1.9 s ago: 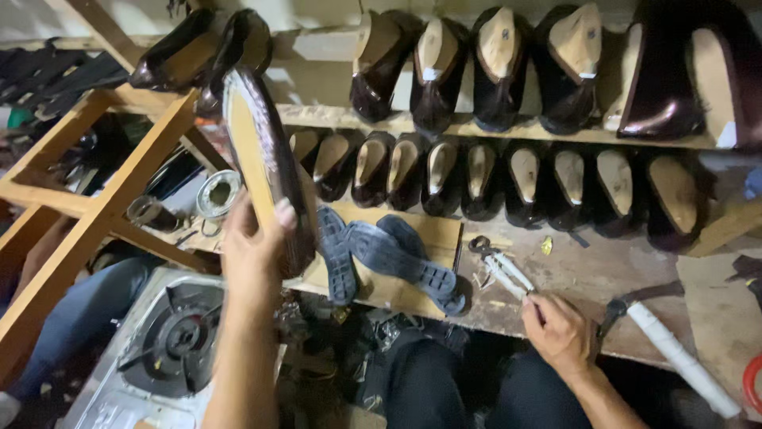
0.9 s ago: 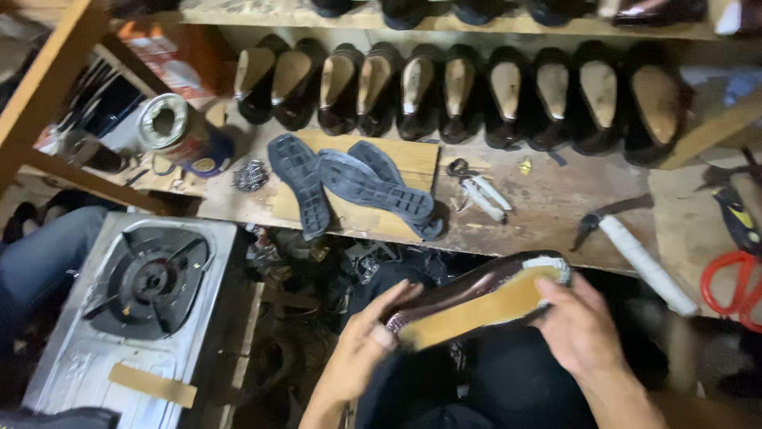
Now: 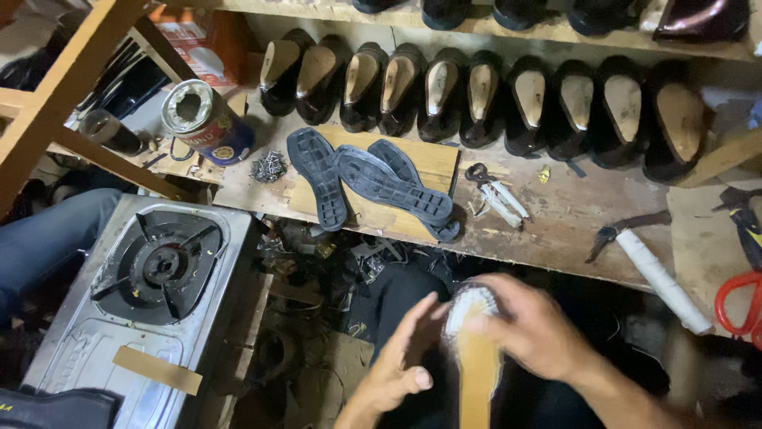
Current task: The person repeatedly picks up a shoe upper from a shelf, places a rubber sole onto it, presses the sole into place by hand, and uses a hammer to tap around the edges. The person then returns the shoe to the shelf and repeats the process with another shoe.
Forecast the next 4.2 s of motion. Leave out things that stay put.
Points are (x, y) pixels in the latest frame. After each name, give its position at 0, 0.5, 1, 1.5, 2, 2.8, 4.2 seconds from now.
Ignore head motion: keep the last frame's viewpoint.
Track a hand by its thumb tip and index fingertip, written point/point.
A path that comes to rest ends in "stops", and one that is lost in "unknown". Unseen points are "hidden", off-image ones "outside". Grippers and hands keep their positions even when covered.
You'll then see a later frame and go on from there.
glossy dark brown shoe on a wooden last: (476, 355) (435, 350) (498, 370) (518, 374) (511, 366) (505, 383) (480, 385)
black rubber sole: (392, 186) (381, 171) (527, 224) (538, 401) (525, 384) (520, 397) (486, 401)
left hand: (428, 372)/(429, 301) (425, 328)/(421, 304) (480, 339)/(457, 293) (467, 328)/(493, 310) (468, 324)/(494, 305) (474, 357)/(480, 327) (457, 376)/(461, 365)
right hand: (477, 321)/(475, 289) (389, 199)/(379, 174) (546, 250)/(535, 216) (548, 417)/(534, 400) (534, 394)/(519, 379) (522, 420)/(505, 401) (485, 420)/(485, 416)

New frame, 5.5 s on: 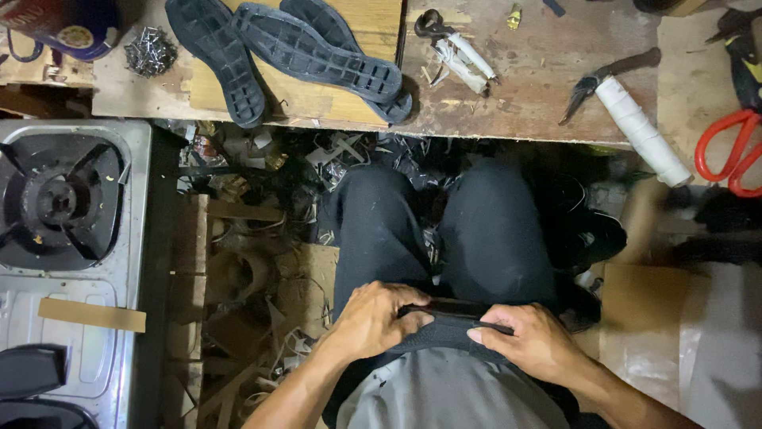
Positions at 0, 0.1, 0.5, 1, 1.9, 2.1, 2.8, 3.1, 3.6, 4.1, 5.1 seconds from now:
glossy dark brown shoe on a wooden last: (450, 313) (451, 311) (448, 244) (449, 246) (459, 233) (460, 244) (466, 281) (456, 305) (457, 316) (455, 323) (432, 338)
black rubber sole: (450, 334) (451, 333) (456, 280) (448, 273) (458, 252) (460, 265) (478, 310) (469, 330) (469, 337) (467, 343) (431, 364)
left hand: (427, 320)/(426, 301) (426, 318)/(425, 303) (425, 286)/(415, 264) (440, 255)/(432, 218) (454, 209)/(448, 184) (456, 229)/(463, 184) (468, 295)/(459, 251) (460, 319)/(453, 287) (463, 326)/(454, 303) (464, 344)/(470, 313) (405, 357)/(396, 336)
right hand: (472, 334)/(480, 326) (469, 334)/(483, 328) (489, 267)/(498, 232) (467, 250)/(474, 229) (471, 231)/(478, 217) (472, 237)/(478, 227) (476, 310)/(492, 293) (466, 317)/(487, 305) (463, 326)/(482, 314) (462, 332)/(476, 323) (459, 368)/(463, 355)

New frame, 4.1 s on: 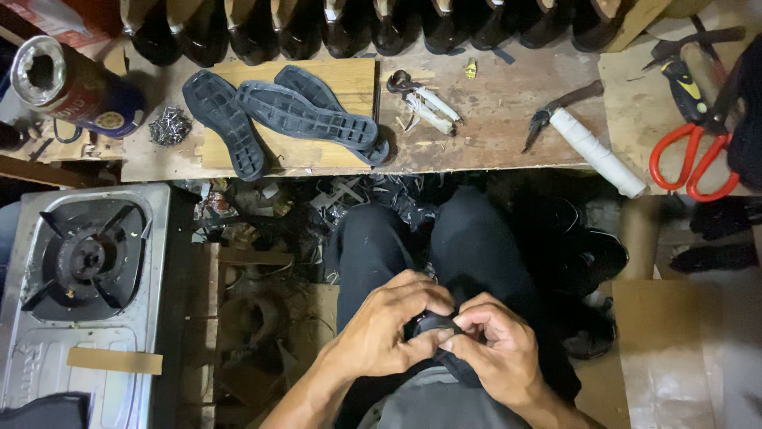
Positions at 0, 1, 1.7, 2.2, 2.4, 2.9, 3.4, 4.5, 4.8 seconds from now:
glossy dark brown shoe on a wooden last: (436, 328) (421, 347) (417, 367) (451, 367) (449, 365) (463, 366) (458, 382) (456, 385) (432, 359)
black rubber sole: (448, 346) (422, 372) (420, 393) (457, 384) (455, 383) (469, 388) (469, 401) (471, 399) (448, 366)
left hand: (441, 343)/(443, 313) (395, 366)/(386, 347) (400, 405)/(390, 383) (455, 396)/(460, 336) (451, 390)/(456, 340) (443, 402)/(457, 346) (444, 414)/(461, 360) (439, 418)/(457, 363) (435, 318)/(432, 286)
right hand: (448, 339)/(459, 329) (449, 376)/(453, 363) (448, 394)/(458, 376) (468, 385)/(481, 378) (458, 379)/(471, 370) (493, 390)/(497, 367) (494, 398)/(501, 377) (505, 398)/(500, 375) (515, 298)/(502, 269)

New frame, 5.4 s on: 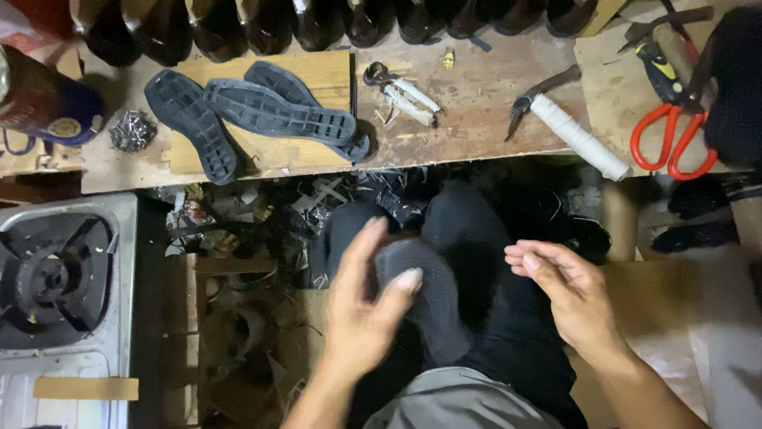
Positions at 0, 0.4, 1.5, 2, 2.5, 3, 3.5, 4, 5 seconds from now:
glossy dark brown shoe on a wooden last: (419, 298) (404, 277) (423, 283) (431, 282) (434, 287) (416, 285) (416, 287) (431, 291) (402, 331)
black rubber sole: (429, 300) (405, 299) (428, 301) (434, 304) (441, 306) (415, 308) (415, 305) (423, 319) (407, 337)
left hand: (409, 290)/(384, 241) (361, 325)/(356, 285) (413, 312)/(408, 279) (419, 316)/(416, 281) (421, 322)/(419, 286) (366, 323)/(359, 294) (402, 315)/(383, 273) (426, 328)/(408, 288) (367, 246)/(393, 256)
right hand: (528, 262)/(517, 246) (442, 304)/(438, 269) (446, 309)/(443, 270) (452, 308)/(459, 294) (460, 312)/(461, 285) (457, 297)/(459, 272) (421, 316)/(419, 276) (425, 326)/(437, 308) (525, 159)/(540, 143)

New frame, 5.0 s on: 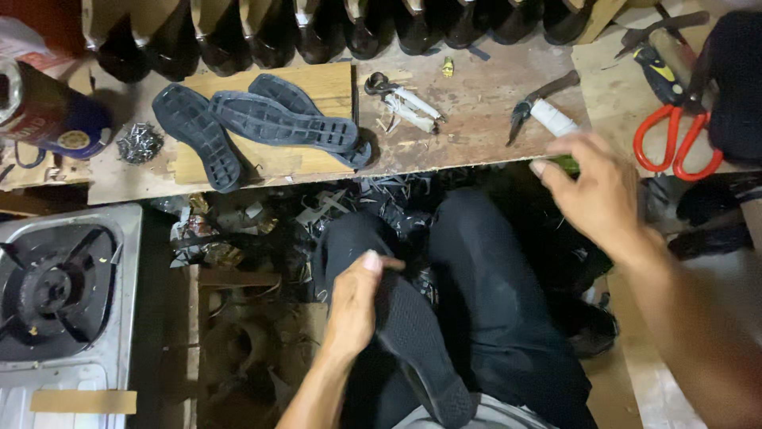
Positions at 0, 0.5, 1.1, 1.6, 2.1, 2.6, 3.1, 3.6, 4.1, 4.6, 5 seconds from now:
glossy dark brown shoe on a wooden last: (411, 340) (436, 339) (436, 321) (432, 301) (441, 307) (482, 366) (504, 385) (481, 333) (434, 305) (427, 301) (429, 294)
black rubber sole: (417, 346) (456, 334) (458, 316) (452, 300) (464, 300) hidden hidden hidden (455, 303) (451, 300) (453, 291)
hammer with white wrapped handle: (560, 124) (543, 255) (520, 327) (515, 287) (516, 265) (588, 353) (613, 373) (596, 418) outside (522, 337) (505, 287)
left hand: (374, 251)/(400, 263) (409, 236)/(428, 233) (428, 238)/(433, 247) (453, 260)/(430, 247) (472, 265)/(441, 224) (503, 373)/(495, 333) (540, 423)/(511, 302) (455, 344)/(493, 341) (418, 306)/(469, 318) (416, 305)/(452, 317) (417, 295)/(449, 302)
right hand: (533, 160)/(547, 144) (524, 239)/(525, 211) (494, 300)/(489, 299) (475, 264)/(474, 273) (472, 241)/(464, 242) (545, 352)/(527, 333) (556, 360)/(547, 320) (552, 425)/(560, 354) (507, 407)/(517, 386) (480, 307)/(480, 310) (465, 259)/(474, 276)

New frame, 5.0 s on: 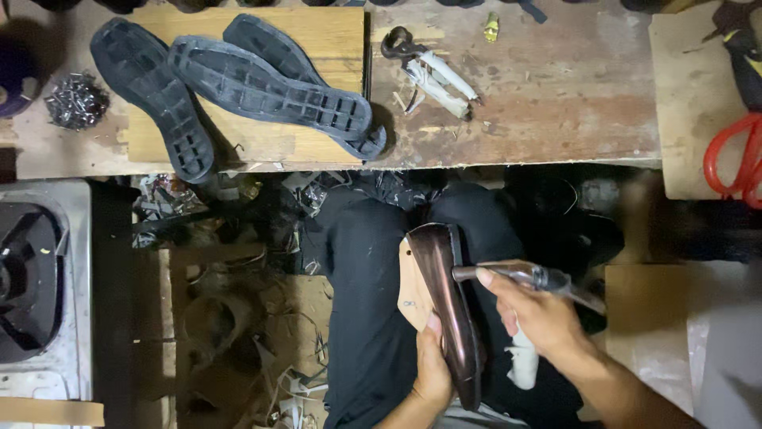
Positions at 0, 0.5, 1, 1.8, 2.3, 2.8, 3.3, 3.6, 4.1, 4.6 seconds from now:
glossy dark brown shoe on a wooden last: (441, 310) (438, 313) (440, 319) (453, 354) (443, 313) (445, 319) (451, 316) (458, 316) (449, 322) outside
black rubber sole: (468, 310) (463, 313) (465, 318) (481, 344) (471, 305) (474, 316) (479, 314) (482, 317) (477, 318) outside
hammer with white wrapped handle: (530, 316) (578, 419) (585, 428) (553, 364) (558, 340) (568, 324) (570, 312) (571, 310) (568, 299) outside
left hand: (428, 312)/(462, 320) (418, 302)/(464, 320) (425, 310)/(466, 321) (445, 270)/(447, 270) (453, 264)/(446, 265) (452, 280)/(448, 276) (459, 286)/(454, 278) (460, 294)/(455, 283) (460, 286)/(451, 273) outside/(471, 427)
right hand: (488, 279)/(494, 297) (525, 394)/(518, 367) (530, 385)/(537, 351) (534, 324)/(517, 301) (503, 318)/(500, 302) (522, 316)/(511, 301) (528, 301)/(509, 291) (533, 299)/(513, 296) (520, 286)/(495, 280) outside

